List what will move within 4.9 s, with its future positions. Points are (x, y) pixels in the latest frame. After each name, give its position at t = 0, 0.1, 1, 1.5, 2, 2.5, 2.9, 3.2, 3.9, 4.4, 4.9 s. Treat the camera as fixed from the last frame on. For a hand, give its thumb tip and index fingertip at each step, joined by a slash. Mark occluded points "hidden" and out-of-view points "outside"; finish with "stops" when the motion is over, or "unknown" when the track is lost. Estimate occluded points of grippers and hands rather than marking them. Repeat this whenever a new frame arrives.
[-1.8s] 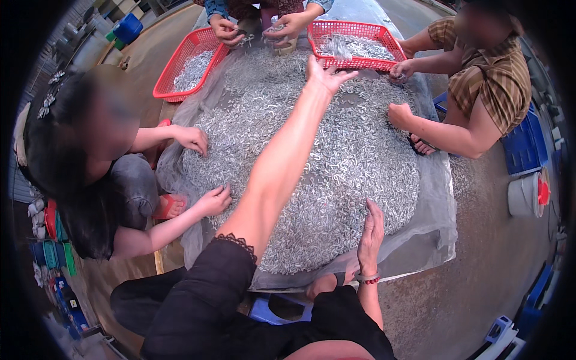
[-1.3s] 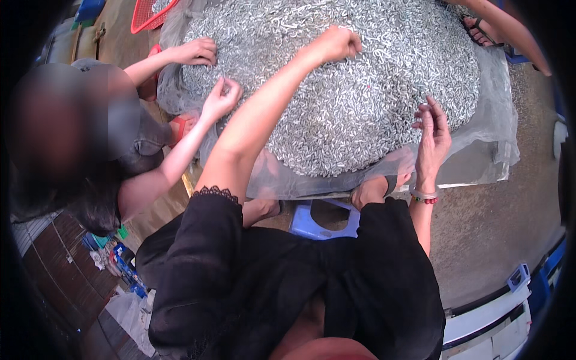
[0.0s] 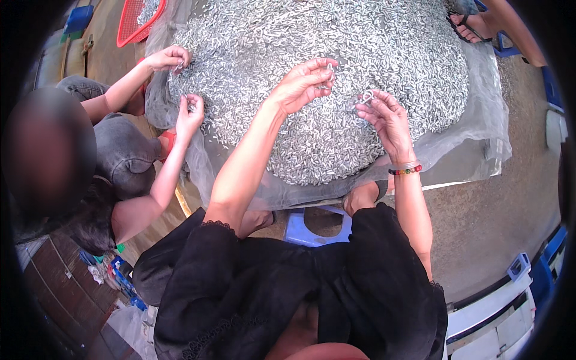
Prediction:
handful of silver metal hooks: (366, 97) (367, 99) (380, 112) (383, 148) (384, 149) (395, 139) (393, 147) (379, 153) (354, 117) (372, 115) (375, 121)
pair of silver metal hooks: hidden hidden hidden hidden hidden hidden hidden hidden hidden (320, 71) (320, 89)
left hand: (328, 70)/(337, 66) (330, 64)/(341, 68) (355, 101)/(348, 94) (404, 56)/(405, 51) (352, 97)/(346, 91) (377, 56)/(378, 39) (346, 90)/(348, 87) (312, 83)/(316, 79) (316, 92)/(312, 83) (317, 55)/(331, 57) (305, 86)/(303, 77)
right hand: (376, 101)/(372, 92) (376, 100)/(372, 93) (391, 107)/(382, 101) (388, 129)/(383, 140) (395, 130)/(374, 122) (405, 121)/(395, 121) (397, 134)/(385, 121) (370, 135)/(362, 131) (353, 98)/(351, 107) (377, 104)/(368, 93) (381, 105)/(371, 101)

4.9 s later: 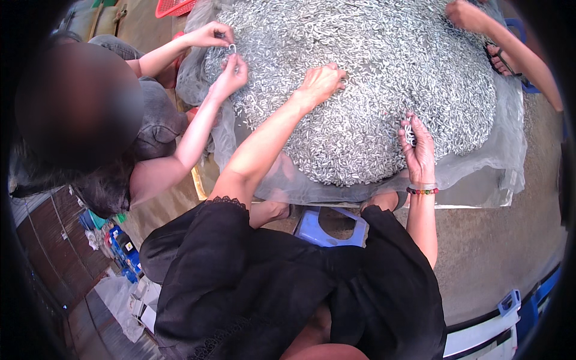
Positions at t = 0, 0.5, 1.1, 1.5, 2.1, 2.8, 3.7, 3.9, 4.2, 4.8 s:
handful of silver metal hooks: (409, 133) (415, 134) (410, 139) (398, 138) (402, 144) (410, 150) (415, 155) (417, 155) (415, 155) (433, 164)
pair of silver metal hooks: (368, 93) (365, 110) (395, 132) (381, 120) hidden hidden hidden hidden hidden hidden
left hand: (346, 87)/(345, 79) (364, 90)/(383, 96) (394, 136)/(395, 133) (375, 109)/(377, 109) (370, 97)/(364, 91) (346, 97)/(344, 78) (368, 97)/(368, 87) (379, 100)/(378, 93) (380, 107)/(375, 101) (382, 110)/(382, 105)
right hand: (416, 119)/(407, 114) (404, 129)/(404, 114) (401, 135)/(402, 126) (384, 138)/(381, 124) (416, 128)/(397, 121) (417, 134)/(407, 127) (423, 140)/(412, 133) (423, 139)/(413, 133) (423, 139)/(412, 134) (445, 144)/(438, 156)

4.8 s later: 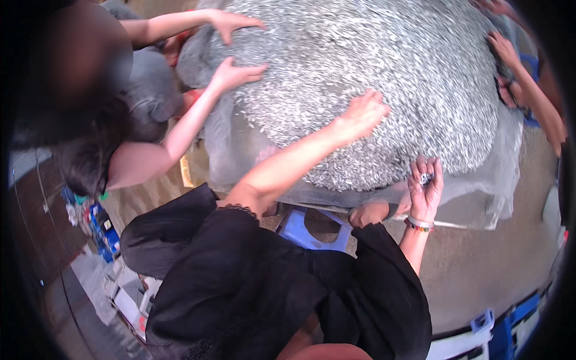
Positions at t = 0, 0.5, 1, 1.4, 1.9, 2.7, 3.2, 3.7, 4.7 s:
handful of silver metal hooks: (426, 179) (441, 162) (421, 166) (413, 182) (400, 170) (397, 183) (403, 180) (394, 165) (430, 170)
left hand: (380, 120)/(381, 114) (369, 121)/(368, 114) (431, 164)/(437, 154) (371, 72)/(368, 67) (409, 132)/(409, 127) (377, 63)/(380, 54) (354, 68)/(359, 61) (372, 114)/(383, 110) (437, 161)/(450, 149)
right hand: (440, 161)/(432, 172) (432, 156)/(436, 155) (434, 158)/(429, 150) (422, 166)/(417, 173) (412, 154)/(397, 148) (412, 170)/(399, 162) (413, 160)/(404, 164) (408, 149)/(399, 150) (448, 161)/(436, 150)

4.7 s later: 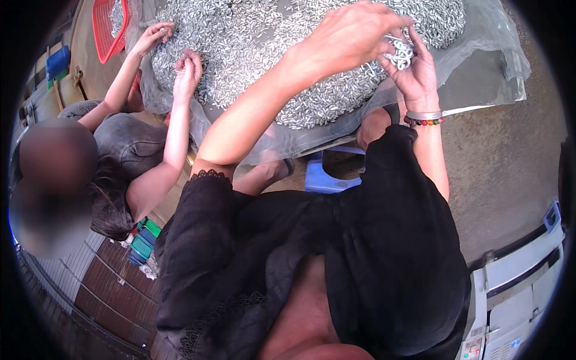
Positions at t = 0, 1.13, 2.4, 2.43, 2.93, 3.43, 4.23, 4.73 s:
handful of silver metal hooks: (400, 54) (404, 79) (391, 73) (391, 73) (387, 78) (402, 74) (395, 76) (392, 72)
left hand: (386, 36)/(393, 17) outside (323, 40)/(313, 40) (320, 39)/(311, 38) (320, 37)/(319, 31) outside outside (306, 8)/(303, 7)
right hand: (413, 35)/(392, 31) (406, 53)/(402, 64) (394, 50)/(388, 58) (395, 50)/(388, 59) (393, 55)/(381, 59) (407, 50)/(401, 59) (397, 59)/(392, 61) (394, 54)/(391, 59)

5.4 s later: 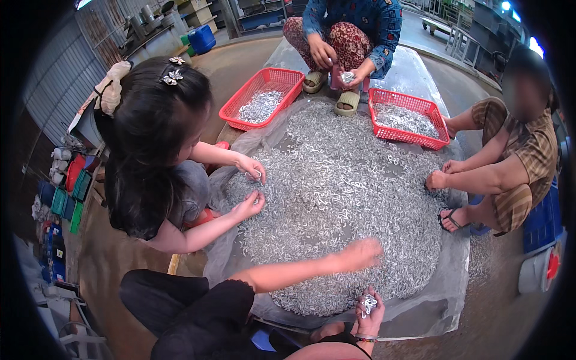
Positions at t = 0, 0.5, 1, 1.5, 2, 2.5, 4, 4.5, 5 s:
handful of silver metal hooks: (367, 304) (363, 307) (352, 302) (348, 303) (335, 282) (337, 285) hidden (349, 287) (355, 287)
left hand: (376, 265)/(380, 254) (339, 256)/(343, 246) (324, 258)/(329, 246) (320, 259)/(321, 256) (320, 262)/(318, 259) (319, 266)/(318, 268) (318, 243)/(313, 246) (335, 281)/(330, 276) (326, 271)/(324, 264)
right hand: (376, 294)/(372, 286) (378, 298)/(367, 288) (363, 290)/(356, 292) (361, 289)/(351, 293) (331, 279)/(333, 278) (331, 282)/(333, 279) (327, 287)/(331, 280) (343, 278)/(342, 280) (344, 282)/(346, 285)

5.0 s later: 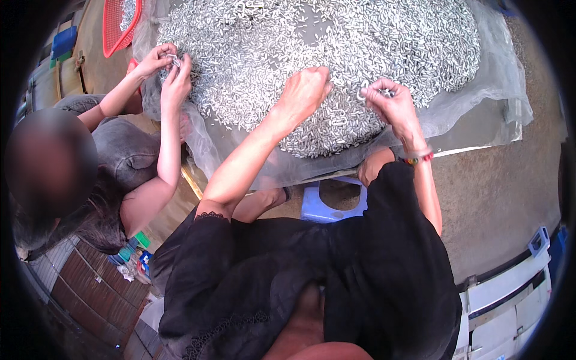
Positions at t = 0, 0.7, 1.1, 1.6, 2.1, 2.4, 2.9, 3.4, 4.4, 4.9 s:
handful of silver metal hooks: (385, 94) (398, 105) (408, 107) (383, 105) (365, 102) (389, 100) hidden hidden (381, 135) (352, 85)
few silver metal hooks: hidden hidden hidden (271, 86) (303, 89) (322, 91) (351, 97) (350, 179) hidden hidden
left hand: (333, 86)/(324, 78) (321, 69)/(329, 63) (323, 66)/(321, 63) (268, 72)/(276, 81) (319, 92)/(316, 86) (296, 52)/(304, 65) (370, 73)/(369, 101) (373, 181)/(356, 187) (383, 105)/(398, 129) (340, 63)/(360, 61)
right hand: (365, 91)/(370, 95) (382, 106)/(385, 101) (390, 107)/(392, 107) (365, 111)/(375, 113) (352, 103)/(359, 98) (370, 103)/(370, 97) (438, 166)/(448, 158) (432, 164)/(438, 163) (464, 158)/(463, 170) (385, 119)/(379, 93)

